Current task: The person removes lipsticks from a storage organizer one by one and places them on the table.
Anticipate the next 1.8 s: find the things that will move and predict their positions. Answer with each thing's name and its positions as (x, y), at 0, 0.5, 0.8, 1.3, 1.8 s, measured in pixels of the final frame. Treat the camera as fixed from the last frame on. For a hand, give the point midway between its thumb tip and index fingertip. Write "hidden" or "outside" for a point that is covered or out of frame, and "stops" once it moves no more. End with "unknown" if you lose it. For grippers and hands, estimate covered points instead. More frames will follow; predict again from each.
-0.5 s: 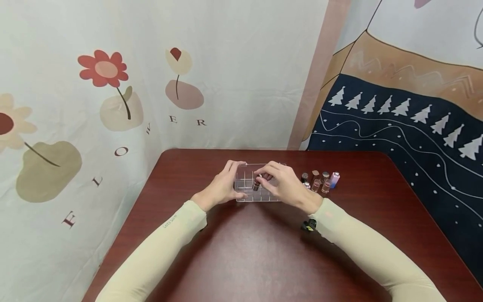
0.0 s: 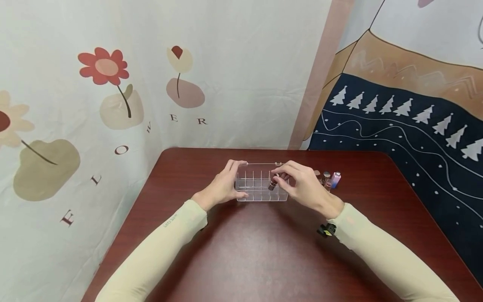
dark red lipstick in a clear tube: (272, 183) (295, 182) (310, 182) (330, 181) (342, 185)
right hand: (267, 177) (293, 174) (310, 172) (331, 170) (339, 177)

